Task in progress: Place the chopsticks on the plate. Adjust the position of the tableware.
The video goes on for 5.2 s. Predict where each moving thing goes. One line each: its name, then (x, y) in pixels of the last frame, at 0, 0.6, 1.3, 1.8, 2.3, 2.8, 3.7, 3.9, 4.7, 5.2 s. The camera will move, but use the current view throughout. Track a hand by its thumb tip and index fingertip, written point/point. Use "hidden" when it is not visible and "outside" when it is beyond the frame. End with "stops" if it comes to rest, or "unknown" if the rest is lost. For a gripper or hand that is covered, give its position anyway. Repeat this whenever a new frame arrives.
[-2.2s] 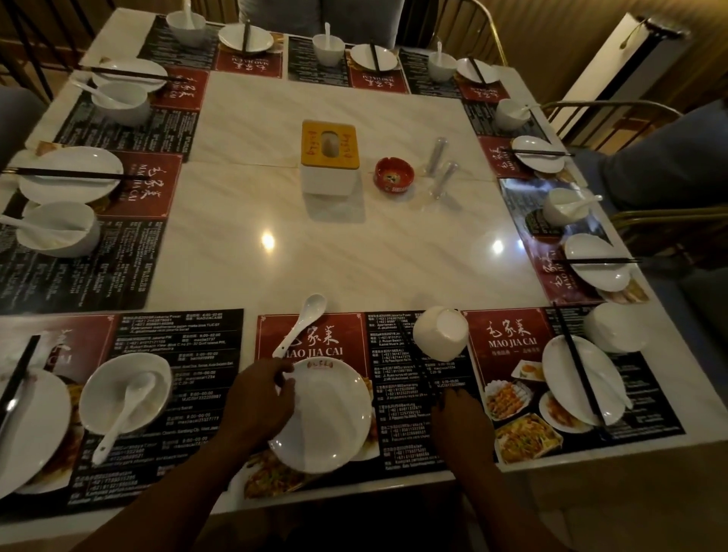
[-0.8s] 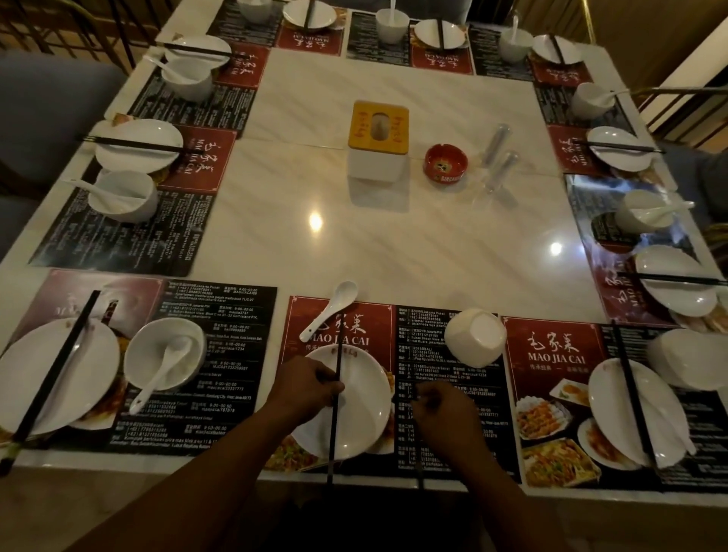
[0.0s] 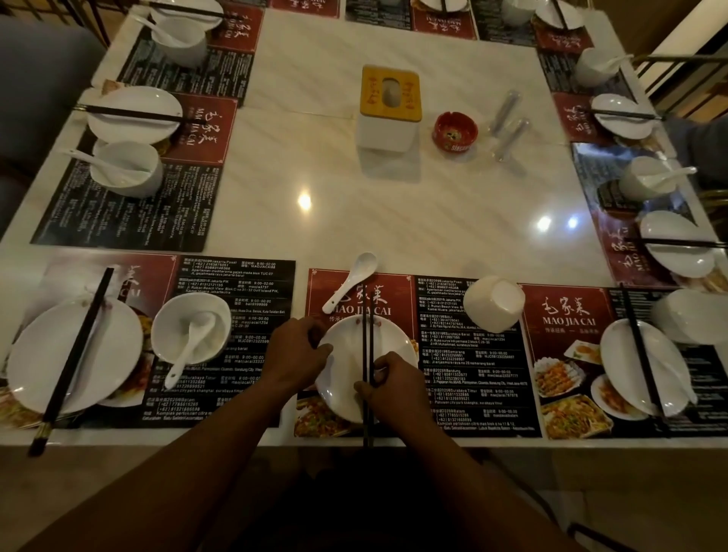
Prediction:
small white bowl: (494, 304) (494, 304) (494, 304) (494, 304) (494, 304) (494, 304) (482, 327) (474, 324) (462, 344) (469, 347)
left hand: (333, 347)/(328, 333) (328, 354)/(326, 334) (328, 354)/(325, 333) (328, 352)/(325, 333) (326, 337)/(322, 325) (340, 305)/(339, 294) (474, 312)/(475, 292) (451, 308)/(455, 299) (369, 294)/(366, 287) (334, 299)/(330, 292)
right hand: (355, 383)/(373, 365) (357, 390)/(371, 367) (359, 392)/(374, 364) (359, 390)/(374, 363) (358, 389)/(374, 363) (447, 341)/(461, 326) (491, 303)/(481, 312) (496, 300)/(479, 306) (483, 338)/(473, 327) (489, 345)/(480, 333)

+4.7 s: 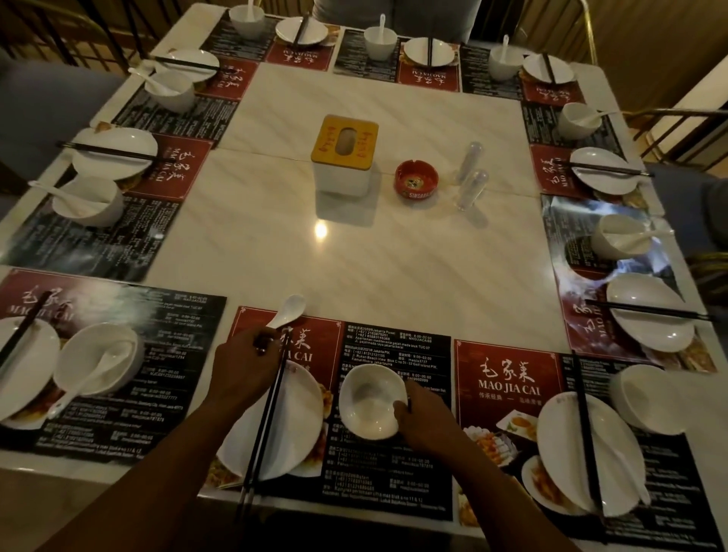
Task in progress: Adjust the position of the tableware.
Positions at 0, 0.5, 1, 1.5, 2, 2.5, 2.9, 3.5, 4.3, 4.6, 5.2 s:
white ceramic spoon: (279, 319) (280, 319) (283, 318) (318, 318) (383, 423) (376, 422) stops
left hand: (277, 339)/(278, 331) (251, 339)/(250, 332) (265, 334)/(262, 334) (316, 357)/(317, 355) (310, 360)/(315, 358) (285, 368)/(291, 355) (294, 378)/(302, 365) (338, 421)/(356, 392) (335, 420)/(329, 388) (363, 398)/(371, 374) (551, 429)/(554, 419)
right hand: (397, 398)/(394, 383) (403, 406)/(401, 391) (411, 368)/(417, 361) (311, 369)/(308, 364) (379, 470)/(373, 469) (374, 464)/(368, 466) (414, 452)/(402, 456) (405, 417)/(399, 393) (379, 456)/(404, 439) (442, 481)/(448, 470) (666, 476)/(666, 471)

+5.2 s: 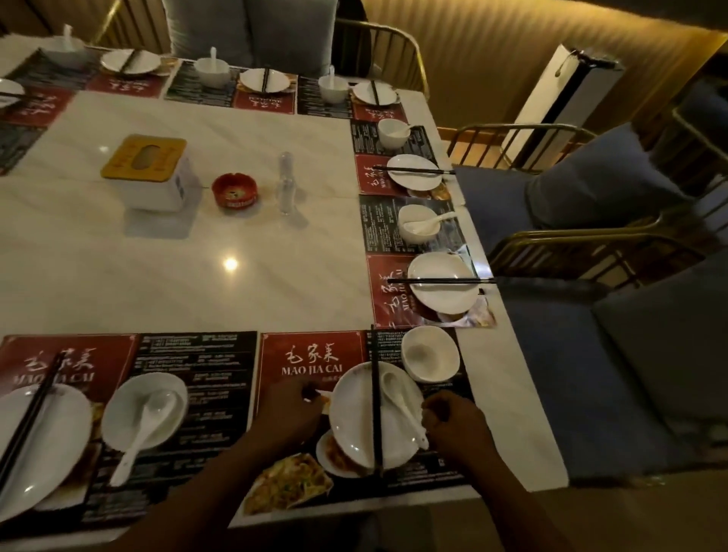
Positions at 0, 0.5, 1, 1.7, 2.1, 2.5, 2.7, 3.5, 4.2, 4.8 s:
pair of black chopsticks: (377, 404) (375, 401) (333, 364) (313, 342) (305, 346) stops
small white plate: (377, 415) (377, 415) (377, 415) (377, 415) (378, 414) (377, 416) (375, 420) (315, 439) stops
white ceramic spoon: (404, 406) (404, 406) (396, 379) (428, 419) (449, 409) (448, 417) stops
left hand: (324, 396)/(330, 387) (359, 400)/(353, 390) (334, 364)/(337, 355) (311, 344)/(315, 335) (336, 380)/(337, 381) (336, 418)/(333, 415) (331, 420)/(330, 417) (267, 429)/(265, 417) (269, 425)/(272, 400) (269, 426)/(272, 400)
right hand: (424, 417)/(422, 412) (367, 426)/(375, 409) (361, 406)/(375, 400) (446, 437)/(442, 438) (449, 435)/(460, 439) (413, 416)/(418, 404) (404, 412)/(414, 394) (357, 432)/(362, 428) (361, 420)/(364, 408) (362, 419)/(361, 411)

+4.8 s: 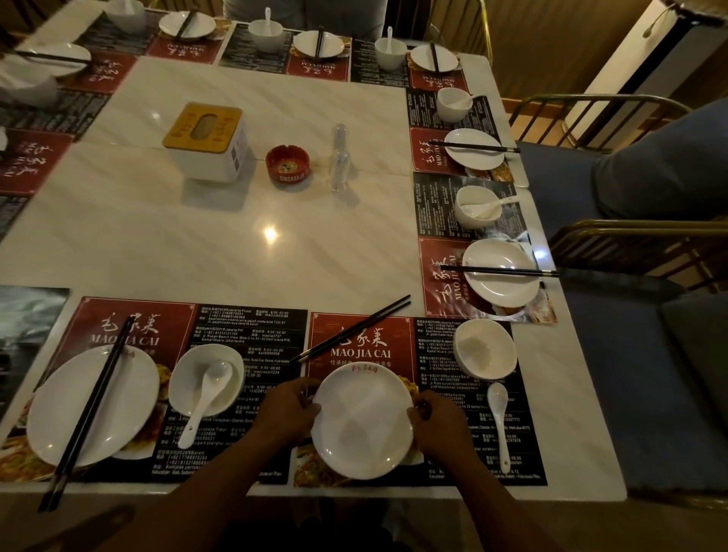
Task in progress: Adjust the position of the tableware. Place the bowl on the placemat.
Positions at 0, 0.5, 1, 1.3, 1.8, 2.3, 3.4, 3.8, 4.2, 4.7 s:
pair of black chopsticks: (351, 329) (353, 329) (358, 329) (357, 331) (361, 331) (363, 333) (364, 426) (362, 428) (361, 420) (363, 415)
left hand: (318, 405)/(320, 379) (320, 356)/(321, 354) (347, 333)/(344, 330) (354, 341)/(347, 327) (361, 339)/(354, 329) (362, 337)/(357, 328) (361, 421)/(352, 424) (330, 402)/(324, 383) (318, 408)/(315, 390) (316, 408)/(316, 389)
right hand: (410, 408)/(409, 400) (418, 402)/(418, 398) (425, 397)/(420, 392) (403, 360)/(399, 353) (397, 348)/(394, 343) (384, 328)/(381, 325) (370, 392)/(375, 394) (370, 417)/(373, 397) (344, 425)/(370, 402) (355, 426)/(371, 404)

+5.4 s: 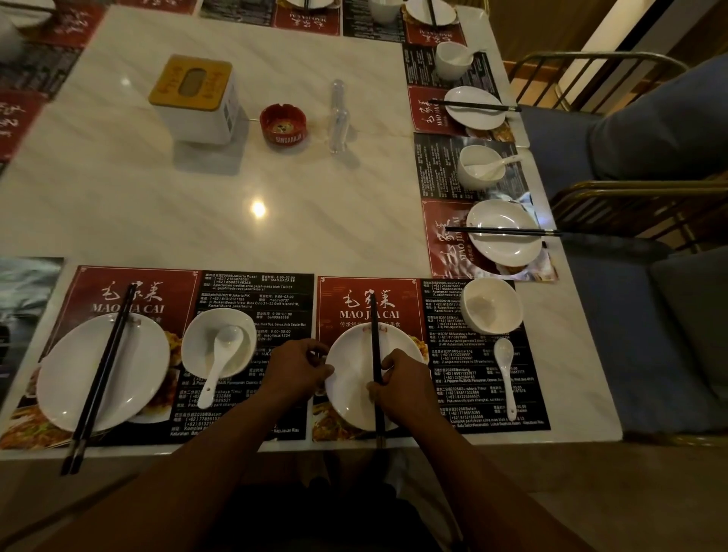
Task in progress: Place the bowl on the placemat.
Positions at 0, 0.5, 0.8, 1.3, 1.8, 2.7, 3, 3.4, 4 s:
pair of black chopsticks: (377, 373) (377, 371) (389, 358) stops
white ceramic spoon: (506, 376) (506, 376) (506, 376) (506, 376) (506, 376) (506, 376) (506, 376) (504, 369) (482, 363)
small white bowl: (491, 306) (491, 306) (491, 306) (491, 306) (477, 315) (474, 343) stops
left hand: (330, 368)/(327, 350) (331, 360)/(327, 345) (352, 331)/(350, 317) (432, 314)/(430, 304) (447, 312)/(461, 303) (443, 352)/(460, 331) (440, 353)/(455, 331) (439, 353)/(450, 331) (429, 351)/(434, 330)
right hand: (368, 383)/(383, 362) (369, 380)/(385, 362) (441, 353)/(444, 348) (513, 299)/(513, 291) (499, 311)/(493, 303) (497, 336)/(490, 328) (521, 341)/(521, 347) (504, 390)/(516, 395) (493, 375)/(493, 383)

